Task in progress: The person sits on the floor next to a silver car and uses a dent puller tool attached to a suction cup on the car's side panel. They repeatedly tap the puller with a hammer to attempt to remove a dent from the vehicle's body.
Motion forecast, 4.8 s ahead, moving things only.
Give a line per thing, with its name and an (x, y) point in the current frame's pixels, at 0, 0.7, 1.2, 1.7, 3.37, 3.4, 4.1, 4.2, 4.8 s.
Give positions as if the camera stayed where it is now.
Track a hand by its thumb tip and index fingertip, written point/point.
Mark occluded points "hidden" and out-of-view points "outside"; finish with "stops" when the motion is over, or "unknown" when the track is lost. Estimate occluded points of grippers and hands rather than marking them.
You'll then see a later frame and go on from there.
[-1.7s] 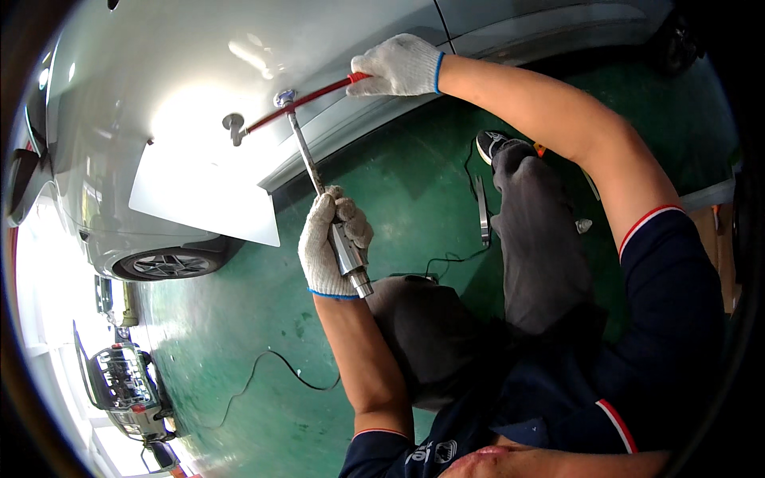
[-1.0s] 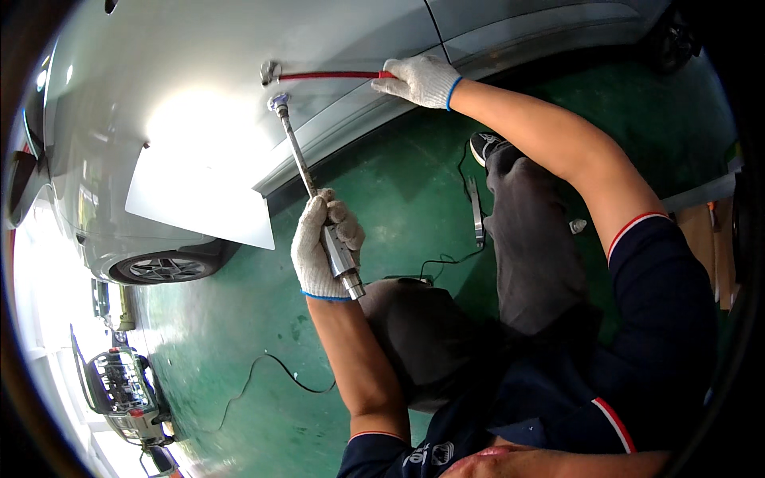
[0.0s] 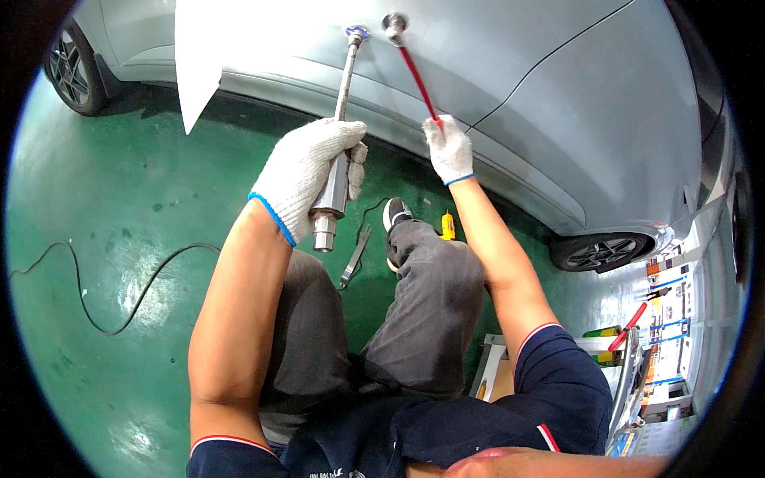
red-handled hammer: (415, 74) (422, 75) (413, 83) (432, 71) (339, 82) (357, 77) (368, 67) (335, 82) (371, 72)
steel slide-hammer dent puller: (338, 134) (337, 139) (337, 138) (333, 138) (327, 123) stops
left hand: (363, 127)/(357, 142) (365, 131)/(359, 151) (365, 124)/(360, 145) (360, 124)/(354, 139) (317, 122)/(334, 132) stops
right hand: (427, 120)/(432, 125) (432, 125)/(432, 137) (427, 130)/(431, 137) (432, 126)/(433, 135) (387, 120)/(391, 127) (388, 119)/(391, 128) (384, 118)/(389, 123) (382, 120)/(387, 121) (388, 111)/(391, 121)

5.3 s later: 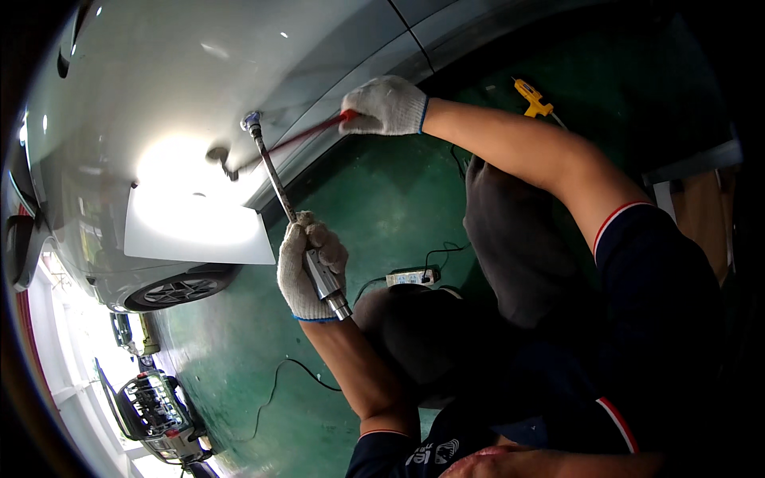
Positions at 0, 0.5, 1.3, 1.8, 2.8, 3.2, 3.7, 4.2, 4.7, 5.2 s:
red-handled hammer: (287, 143) (288, 155) (290, 150) (294, 134) (289, 100) (281, 149) (279, 138) (286, 127) (299, 104) (312, 105)
right hand: (341, 130)/(351, 110) (344, 134)/(359, 116) (348, 131)/(365, 113) (354, 128)/(369, 112) (333, 114)/(354, 102) (330, 127)/(349, 110) (336, 132)/(347, 113) (341, 128)/(357, 110) (347, 119)/(368, 105) (357, 116)/(376, 104)

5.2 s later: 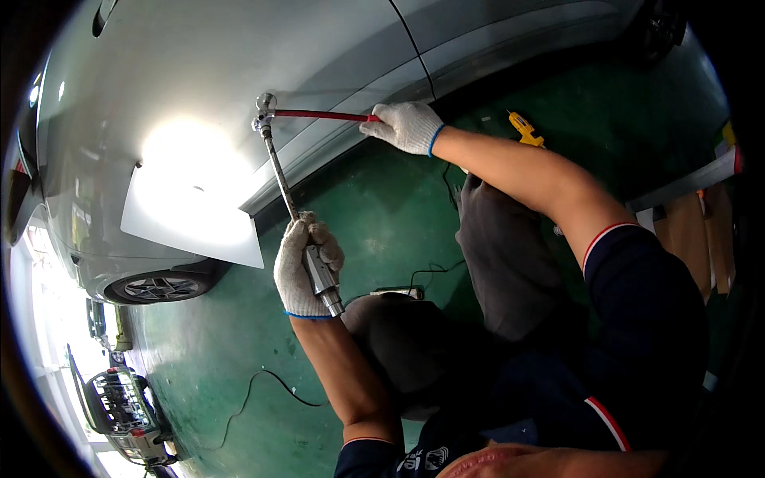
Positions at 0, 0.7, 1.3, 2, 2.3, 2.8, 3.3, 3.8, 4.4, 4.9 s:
red-handled hammer: (320, 115) (307, 134) (331, 145) (340, 41) (316, 70) (339, 82) (331, 84) (325, 84) (319, 67) (313, 54)
left hand: (294, 224)/(309, 218) (295, 223)/(309, 217) (296, 223)/(310, 218) (290, 200)/(302, 200) (293, 205)/(305, 197) (293, 209)/(306, 208) (303, 220)/(315, 215) (297, 221)/(311, 215) (302, 214)/(315, 220) (300, 216)/(313, 222)
right hand: (362, 130)/(380, 121) (354, 131)/(370, 122) (373, 153)/(390, 142) (400, 93)/(415, 97) (365, 113)/(374, 112) (367, 136)/(370, 137) (363, 135)/(365, 138) (365, 120)/(375, 117) (361, 86)/(378, 75) (350, 82)/(367, 66)

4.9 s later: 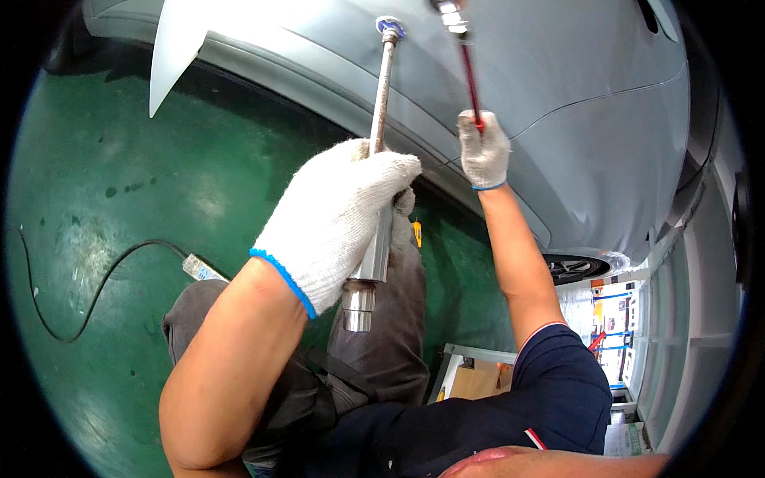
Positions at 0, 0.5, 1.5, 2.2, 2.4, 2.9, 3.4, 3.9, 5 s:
red-handled hammer: (470, 72) (485, 59) (455, 50) (438, 54) (486, 63) (461, 36) (460, 38) (473, 47) (494, 61)
right hand: (457, 115)/(465, 120) (468, 109)/(471, 116) (458, 103)/(469, 114) (449, 104)/(460, 108) (464, 102)/(469, 106) (456, 97)/(467, 101) (464, 91)/(471, 100) (470, 100)/(480, 110) (480, 115)/(480, 122)

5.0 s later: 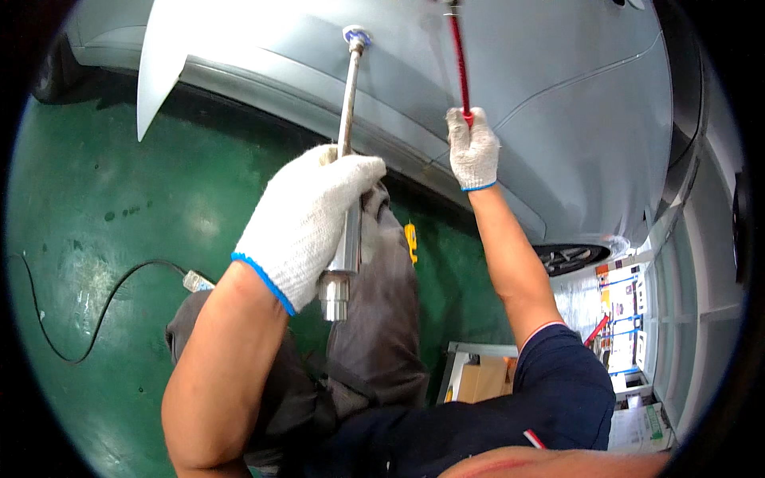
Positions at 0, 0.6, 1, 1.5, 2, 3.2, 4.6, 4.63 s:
red-handled hammer: (460, 57) (455, 84) (393, 123) (369, 98) (348, 113) (378, 83) (334, 89) (352, 80)
steel slide-hammer dent puller: (342, 170) (346, 166) (323, 156) (333, 152) stops
left hand: (378, 160)/(371, 184) (375, 164)/(370, 181) (325, 162)/(336, 170) (326, 163)/(339, 167) (329, 161)/(342, 170) (344, 170)/(342, 177) (332, 165)/(342, 172) (333, 164)/(343, 171)
right hand: (451, 112)/(454, 120) (445, 130)/(450, 137) (402, 170)/(402, 179) (383, 143)/(384, 153) (379, 158)/(382, 162) (395, 137)/(387, 146) (377, 127)/(383, 123) (379, 122)/(385, 125)

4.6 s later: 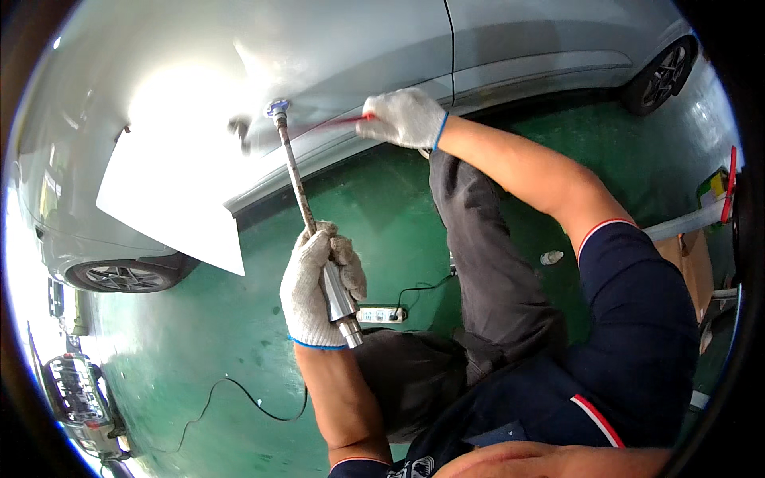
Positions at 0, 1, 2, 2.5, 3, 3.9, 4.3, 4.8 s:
red-handled hammer: (308, 129) (290, 142) (309, 94) (321, 103) (331, 98) (334, 114) (349, 103) (345, 84)
right hand: (355, 136)/(372, 120) (347, 118)/(365, 98) (366, 120)/(383, 110) (369, 127)/(387, 117) (375, 125)/(393, 119) (387, 121)/(401, 118) (394, 121)/(409, 116) (392, 107)/(404, 102)

